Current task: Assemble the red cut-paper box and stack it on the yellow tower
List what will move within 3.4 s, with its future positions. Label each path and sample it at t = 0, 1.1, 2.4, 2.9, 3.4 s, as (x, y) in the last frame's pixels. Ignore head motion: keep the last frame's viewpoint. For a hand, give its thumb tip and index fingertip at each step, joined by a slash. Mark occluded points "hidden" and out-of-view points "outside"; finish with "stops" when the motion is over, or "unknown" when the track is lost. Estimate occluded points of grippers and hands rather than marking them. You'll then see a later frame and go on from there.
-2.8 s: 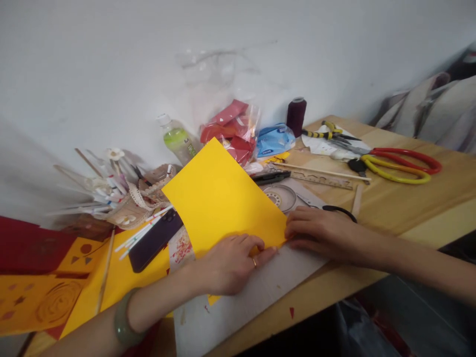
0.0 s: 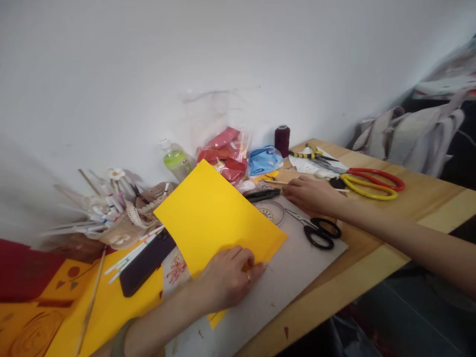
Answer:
yellow paper sheet with a curved edge: (216, 223) (209, 245) (206, 250) (209, 247) (210, 248)
clear stencil ruler: hidden (291, 254) (298, 223) (282, 248) (262, 280)
left hand: (263, 267)/(252, 268) (252, 286)/(258, 278) (246, 298)/(256, 284) (239, 279)/(252, 265) (238, 283)/(251, 264)

